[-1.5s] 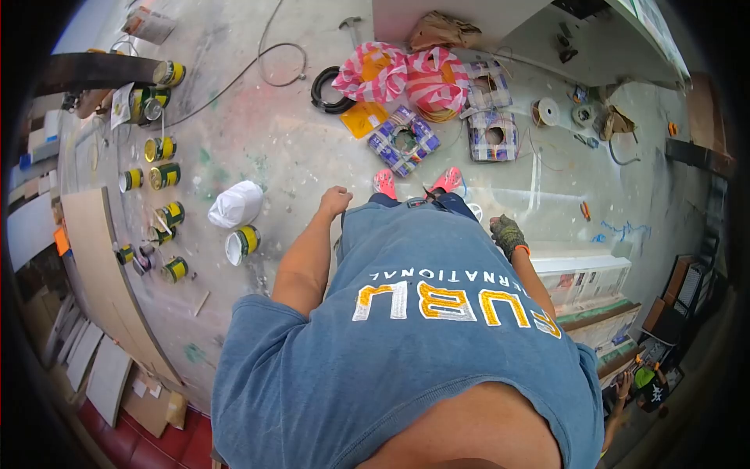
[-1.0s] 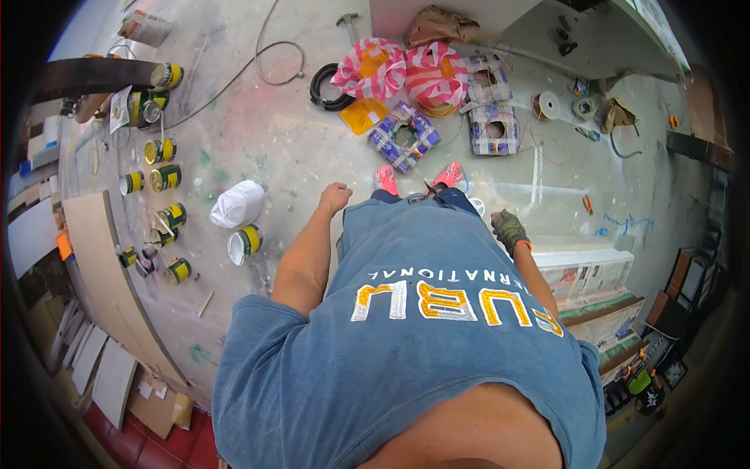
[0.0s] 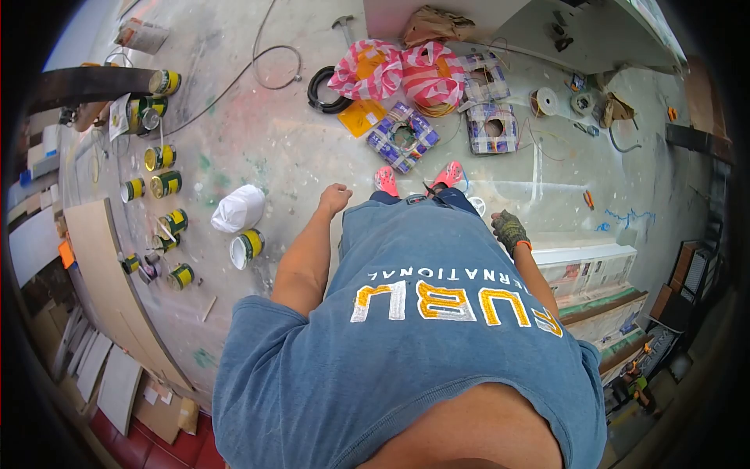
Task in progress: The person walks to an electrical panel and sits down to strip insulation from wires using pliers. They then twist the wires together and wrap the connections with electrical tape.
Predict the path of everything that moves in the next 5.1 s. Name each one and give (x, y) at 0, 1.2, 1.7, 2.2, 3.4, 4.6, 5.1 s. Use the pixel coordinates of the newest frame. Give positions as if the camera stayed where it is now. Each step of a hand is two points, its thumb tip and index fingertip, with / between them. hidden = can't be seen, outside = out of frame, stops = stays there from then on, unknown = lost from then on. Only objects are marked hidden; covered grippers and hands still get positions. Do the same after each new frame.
right hand: (494, 217)/(493, 219) (488, 239)/(490, 231) (487, 244)/(488, 238) (493, 237)/(493, 230) (492, 237)/(492, 229) (497, 238)/(496, 231) (498, 239)/(499, 233)

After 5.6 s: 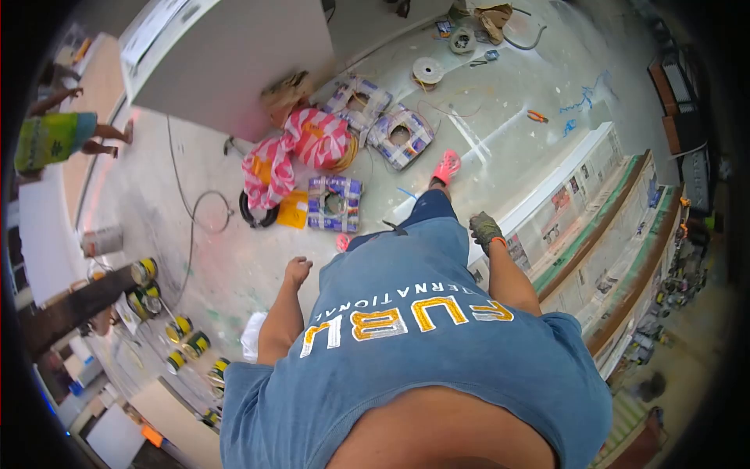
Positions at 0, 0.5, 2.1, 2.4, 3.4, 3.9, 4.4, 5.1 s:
orange-handled pliers: (537, 116) (537, 116) (537, 116) (537, 116) (538, 91) (533, 48) (506, 17) hidden
left hand: (311, 262)/(306, 259) (442, 44)/(436, 46) unknown
right hand: (472, 218)/(470, 221) (554, 128)/(552, 133) unknown

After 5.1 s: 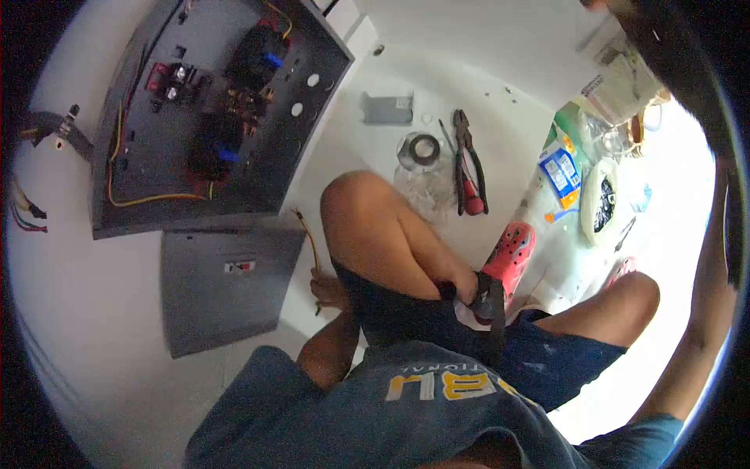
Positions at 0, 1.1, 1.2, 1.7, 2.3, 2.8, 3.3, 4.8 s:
orange-handled pliers: hidden outside outside (144, 41) (52, 145) hidden (210, 54) hidden
right hand: (607, 9)/outside (368, 46)/(359, 25) (355, 16)/outside (191, 130)/(165, 78) (134, 178)/(118, 133) (79, 137)/(77, 82) (240, 101)/(248, 61) (78, 227)/(31, 188)

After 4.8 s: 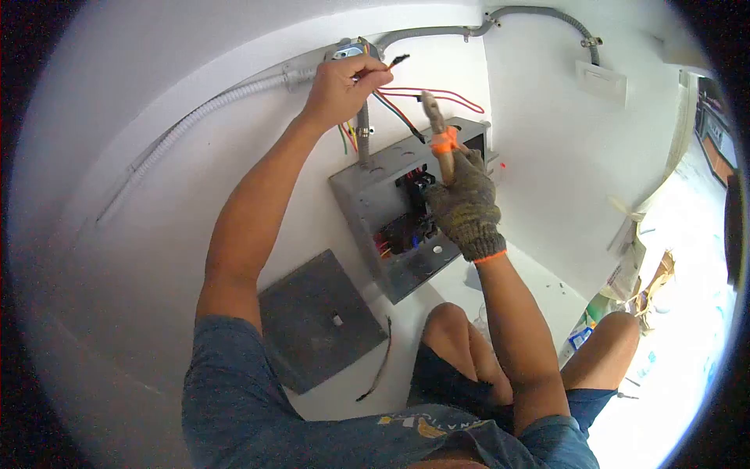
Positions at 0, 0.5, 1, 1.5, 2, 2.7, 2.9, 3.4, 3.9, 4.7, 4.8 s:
orange-handled pliers: (443, 142) (487, 95) (517, 314) (509, 323) (509, 323) (509, 323) (509, 323) (509, 323) (512, 309) (526, 197) (514, 164)
red and yellow wire pair: (386, 68) (400, 69) (370, 47) (393, 66) (389, 62) (395, 73) (401, 79) (397, 71) (393, 65) (414, 58) (420, 55)
left hand: (388, 80)/(387, 74) (399, 75)/(393, 68) (372, 59)/(373, 57) (386, 69)/(381, 65) (390, 73)/(381, 69) (395, 102)/(373, 101) (368, 100)/(369, 92) (404, 58)/(407, 53) (403, 62)/(411, 54) (419, 76)/(412, 79) (425, 74)/(414, 78)
right hand: (440, 182)/(446, 146) (461, 123)/(462, 126) (501, 298)/(514, 289) (388, 69)/(398, 61) (383, 65)/(398, 51) (414, 54)/(427, 58) (419, 60)/(434, 61) (500, 155)/(505, 144) (505, 312)/(517, 299) (516, 214)/(512, 179) (498, 192)/(496, 157)

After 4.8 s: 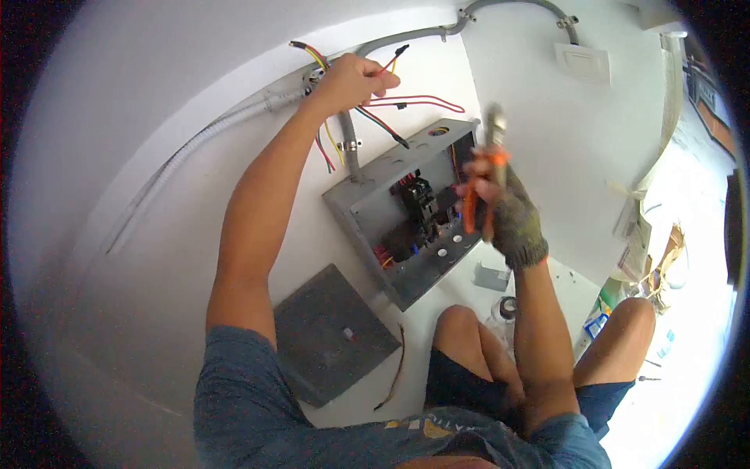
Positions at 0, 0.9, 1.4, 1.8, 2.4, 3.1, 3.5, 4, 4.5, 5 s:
orange-handled pliers: (492, 161) (416, 90) (431, 92) (426, 88) (428, 93) (600, 137) (464, 117) (419, 103) stops
red and yellow wire pair: (390, 64) (396, 68) (396, 70) (386, 62) (390, 71) (394, 84) stops
left hand: (399, 82)/(390, 87) (400, 89)/(390, 89) (387, 74)/(395, 76) (387, 65)/(391, 70) (391, 74)/(388, 77) (388, 88)/(392, 86) (388, 85)/(392, 87) (385, 89)/(384, 93) (382, 83)/(383, 89) (388, 87)/(389, 92)
right hand: (482, 191)/(479, 155) (420, 130)/(423, 107) (436, 119)/(447, 104) (437, 117)/(450, 99) (441, 124)/(454, 103) (555, 153)/(562, 136) (470, 155)/(472, 129) (429, 147)/(435, 126) (432, 137)/(449, 115) (436, 136)/(441, 117)

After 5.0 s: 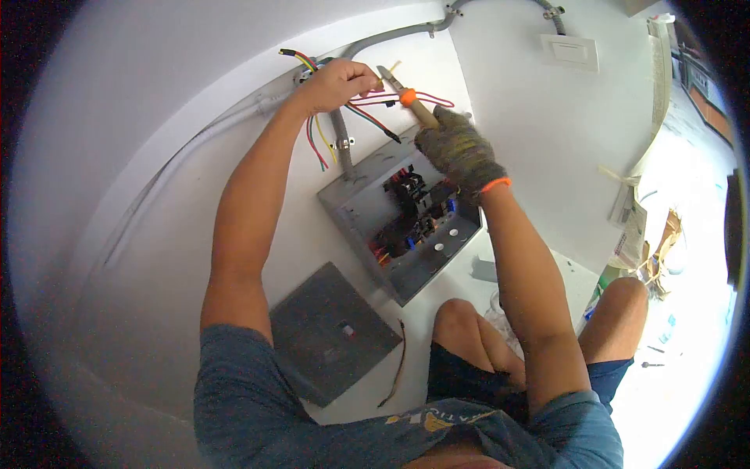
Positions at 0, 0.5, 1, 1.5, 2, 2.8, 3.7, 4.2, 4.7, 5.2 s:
orange-handled pliers: (408, 97) (472, 67) (546, 150) (429, 127) (429, 119) (435, 131) (572, 223) (535, 296) (499, 211) (468, 153)
black-handled pliers: (529, 309) (529, 309) (529, 309) (529, 309) (529, 309) (529, 309) (529, 309) (493, 237) (474, 205) (444, 298)
long looped red wire: (422, 97) (422, 97) (422, 97) (420, 86) (416, 79) (420, 82) (412, 91) (407, 95) stops
red and yellow wire pair: (381, 80) (366, 60) (380, 73) (379, 74) (379, 72) (369, 62) (360, 76) (355, 84) stops
left hand: (377, 84)/(379, 89) (372, 76)/(375, 76) (393, 101)/(386, 95) (390, 99)/(386, 91) (389, 89)/(387, 87) (383, 76)/(375, 76) (359, 84)/(357, 74) (361, 94)/(358, 68) (500, 231)/(488, 220) (452, 331)/(442, 304)
right hand: (427, 129)/(431, 111) (472, 104)/(482, 102) (529, 171)/(519, 165) (422, 165)/(423, 157) (430, 159)/(420, 146) (441, 168)/(452, 152) (560, 239)/(567, 239) (528, 307)/(540, 303) (487, 239)/(498, 231) (460, 190)/(459, 175)

